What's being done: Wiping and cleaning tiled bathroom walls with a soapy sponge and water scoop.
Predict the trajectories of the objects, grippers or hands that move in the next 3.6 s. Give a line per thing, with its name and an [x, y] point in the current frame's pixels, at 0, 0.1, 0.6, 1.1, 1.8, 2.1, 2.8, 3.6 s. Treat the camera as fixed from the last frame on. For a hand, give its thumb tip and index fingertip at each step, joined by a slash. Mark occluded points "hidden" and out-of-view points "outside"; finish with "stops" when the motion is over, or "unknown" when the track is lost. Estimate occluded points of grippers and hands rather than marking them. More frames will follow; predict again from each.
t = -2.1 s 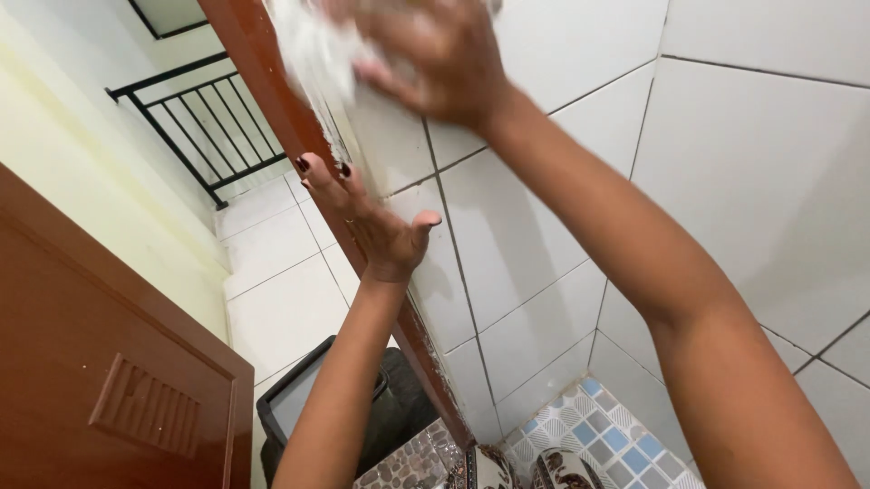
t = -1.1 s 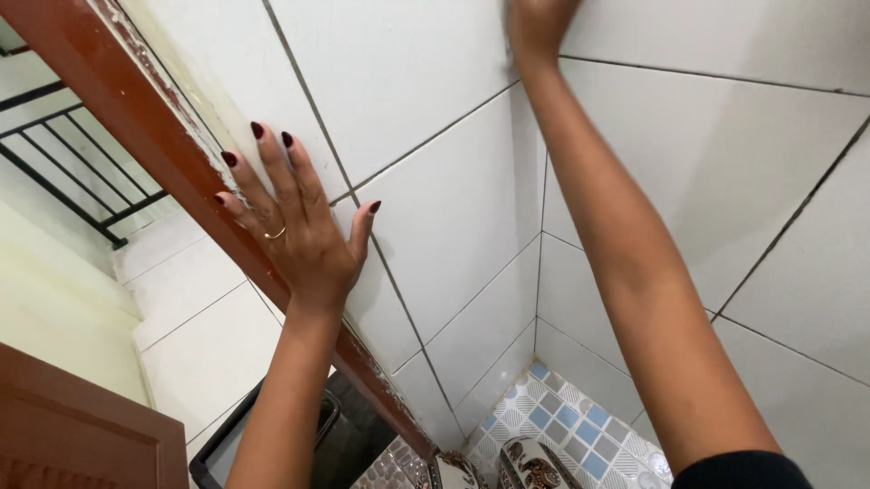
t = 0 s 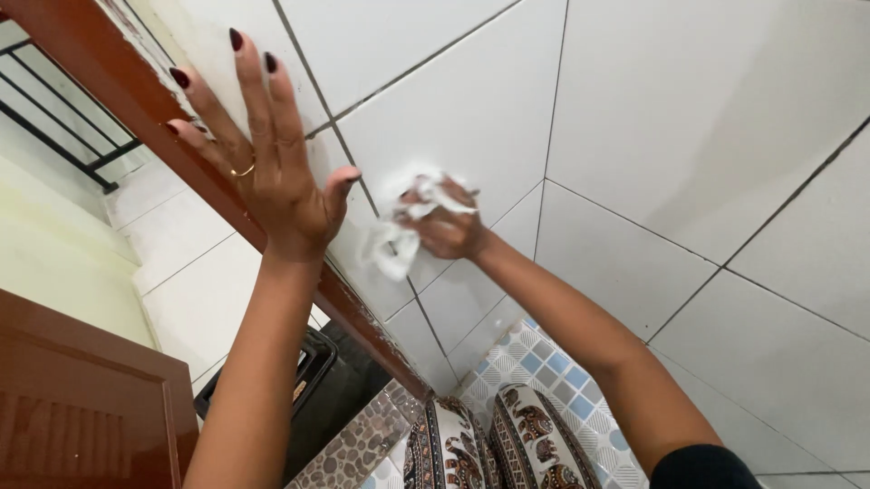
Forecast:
white soapy mesh sponge: [412, 217] [480, 152] [492, 86] [390, 236] [460, 190] [483, 194] [827, 86] hidden
left hand: [357, 166]/[282, 73] [339, 144]/[311, 81] [311, 139]/[302, 85] [299, 150]/[302, 92] [322, 156]/[346, 118] [388, 138]/[373, 85] [485, 188]/[458, 143] [669, 269]/[643, 216]
right hand: [414, 220]/[403, 216] [469, 161]/[473, 153] [507, 88]/[503, 63] [384, 248]/[381, 244] [449, 219]/[453, 199] [492, 182]/[496, 168] [770, 123]/[801, 136] unknown

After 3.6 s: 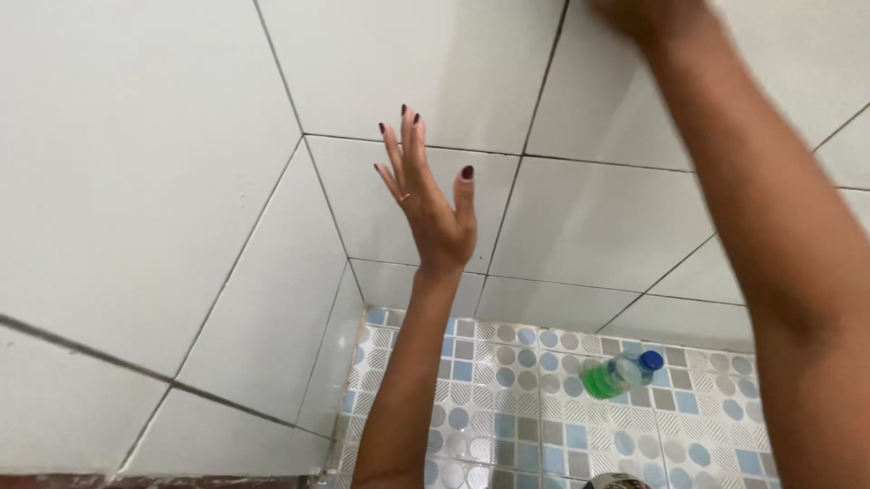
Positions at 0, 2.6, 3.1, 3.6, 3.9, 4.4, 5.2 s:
white soapy mesh sponge: hidden hidden [537, 13] [758, 59] [546, 207] [438, 130] [402, 243]
left hand: [467, 169]/[417, 125] [442, 203]/[397, 160] [451, 191]/[406, 143] [424, 178]/[373, 137] [410, 175]/[358, 134] [396, 168]/[347, 130] [396, 180]/[355, 147]

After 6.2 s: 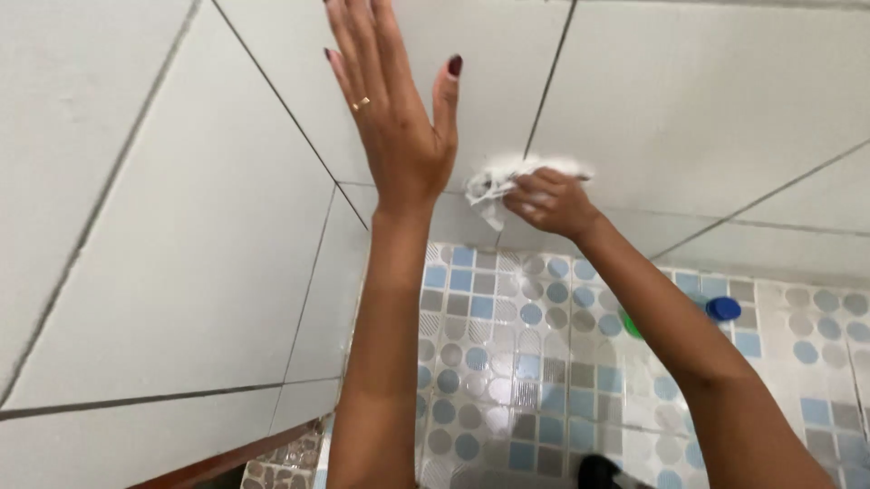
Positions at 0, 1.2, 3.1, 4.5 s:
white soapy mesh sponge: [514, 182] outside outside [483, 118]
left hand: [453, 66]/[378, 9] outside outside [485, 138]/[475, 112]
right hand: [513, 197]/[512, 197] [689, 59]/[680, 22] [746, 50]/outside [655, 74]/outside

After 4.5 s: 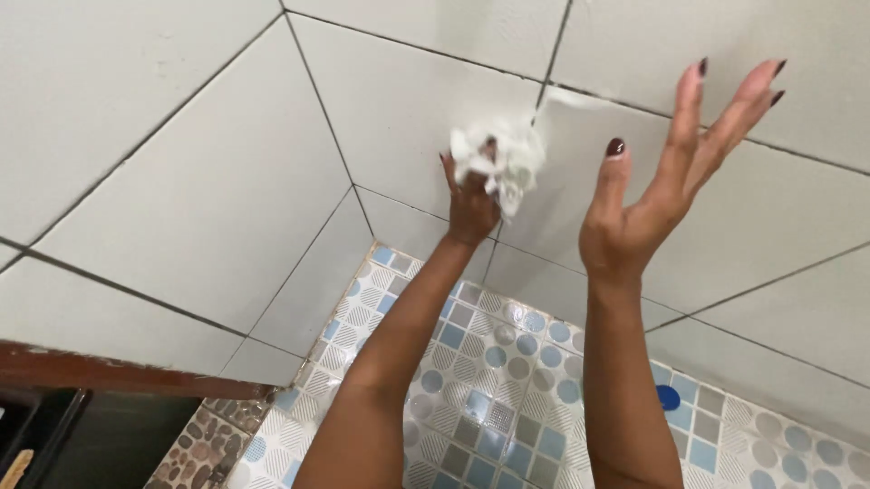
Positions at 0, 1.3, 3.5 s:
white soapy mesh sponge: [500, 158] [690, 117] [433, 242]
left hand: [498, 175]/[495, 151] [443, 103]/[421, 48] unknown
right hand: [626, 148]/[687, 93] [629, 145]/[628, 107] [415, 249]/[417, 247]

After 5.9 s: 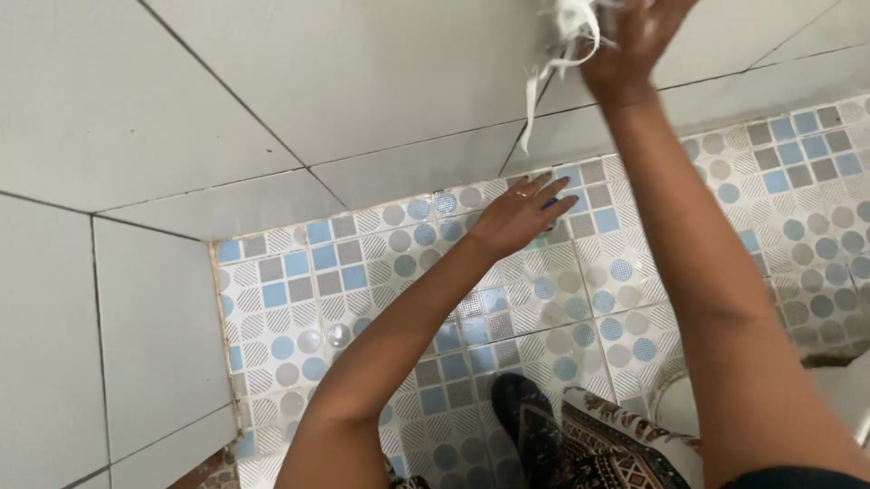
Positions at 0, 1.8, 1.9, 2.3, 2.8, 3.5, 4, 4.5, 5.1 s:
white soapy mesh sponge: hidden hidden hidden outside [769, 21] outside outside outside outside
left hand: [549, 227]/[572, 200] [285, 151]/[267, 109] [265, 134]/[220, 80] [275, 112]/[162, 32] [320, 121]/[212, 47] [348, 115]/[241, 22] [357, 121]/[263, 26] [375, 131]/[282, 19] [384, 133]/[307, 30]

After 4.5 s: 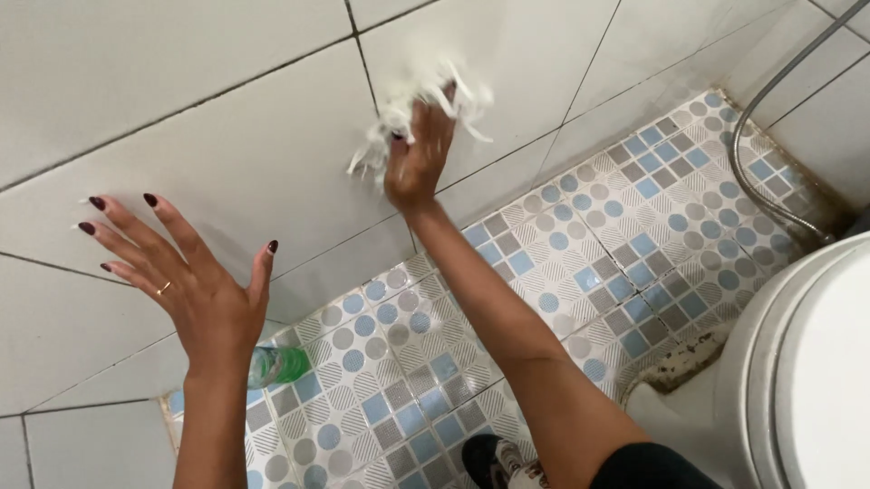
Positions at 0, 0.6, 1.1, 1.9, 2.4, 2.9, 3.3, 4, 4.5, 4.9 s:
white soapy mesh sponge: [419, 111] [564, 47] [510, 163] [478, 123] [428, 208] [382, 233] [371, 241] [486, 188] [500, 206] [548, 151]
left hand: [272, 259]/[157, 209] [285, 256]/[189, 204] [316, 255]/[245, 207] [319, 262]/[281, 216] [378, 278]/[346, 242] [385, 270]/[367, 249] [357, 266]/[350, 236] [308, 260]/[257, 211] [298, 261]/[256, 210] [292, 261]/[252, 215]
right hand: [412, 132]/[435, 100] [539, 71]/[581, 41] [502, 173]/[544, 161] [463, 132]/[479, 121] [431, 196]/[431, 192] [412, 208]/[406, 194] [386, 264]/[387, 223] [478, 192]/[506, 186] [503, 208]/[522, 216] [519, 174]/[558, 167]

